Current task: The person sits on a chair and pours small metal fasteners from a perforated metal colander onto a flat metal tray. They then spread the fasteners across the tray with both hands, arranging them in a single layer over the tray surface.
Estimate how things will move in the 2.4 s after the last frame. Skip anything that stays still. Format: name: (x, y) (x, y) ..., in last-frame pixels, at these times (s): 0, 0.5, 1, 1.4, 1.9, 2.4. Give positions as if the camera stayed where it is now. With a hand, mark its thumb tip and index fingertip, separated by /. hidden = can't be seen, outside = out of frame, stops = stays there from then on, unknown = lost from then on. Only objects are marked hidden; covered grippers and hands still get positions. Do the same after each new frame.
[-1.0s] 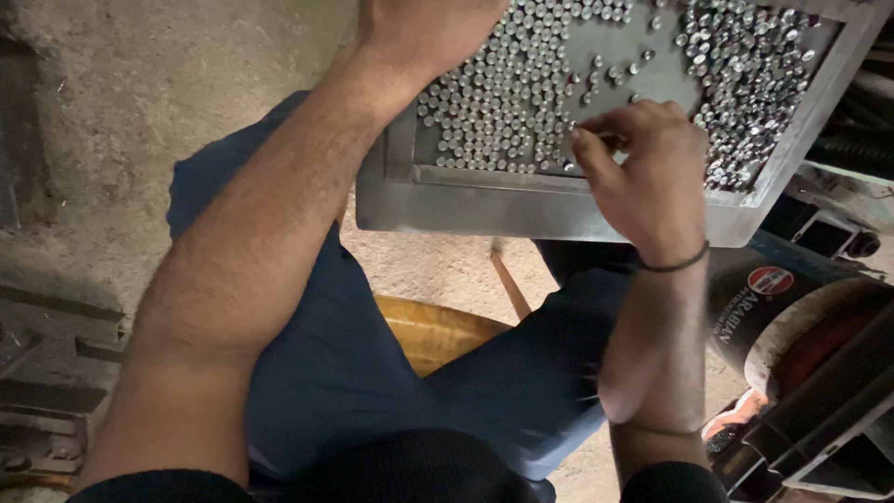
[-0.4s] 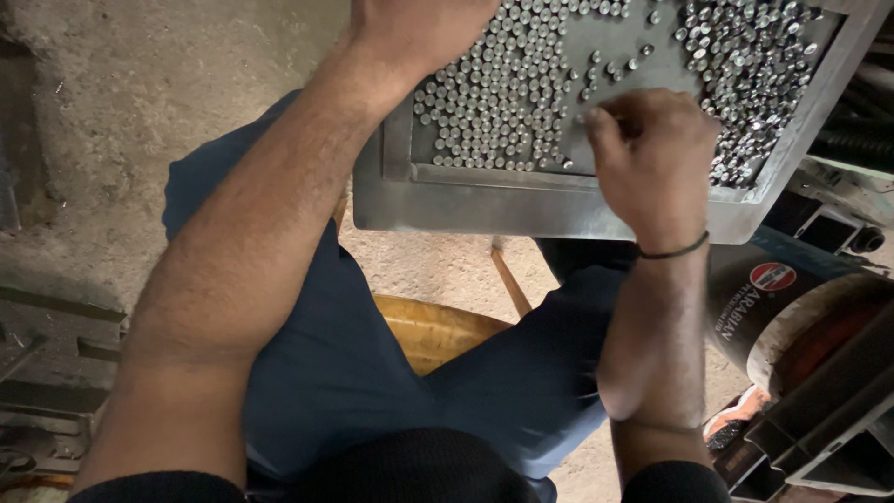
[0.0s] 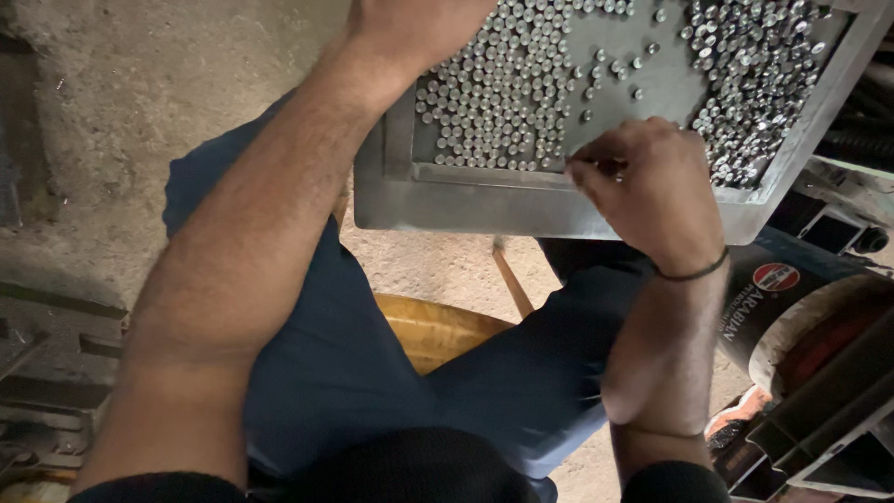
small silver metal fastener: hidden hidden (637, 146) (637, 146) (637, 146) (632, 94)
right hand: (579, 168)/(579, 159) (694, 29)/outside (682, 50)/(667, 31) (615, 103)/(620, 96) (647, 104)/(652, 91) (641, 113)/(643, 107)

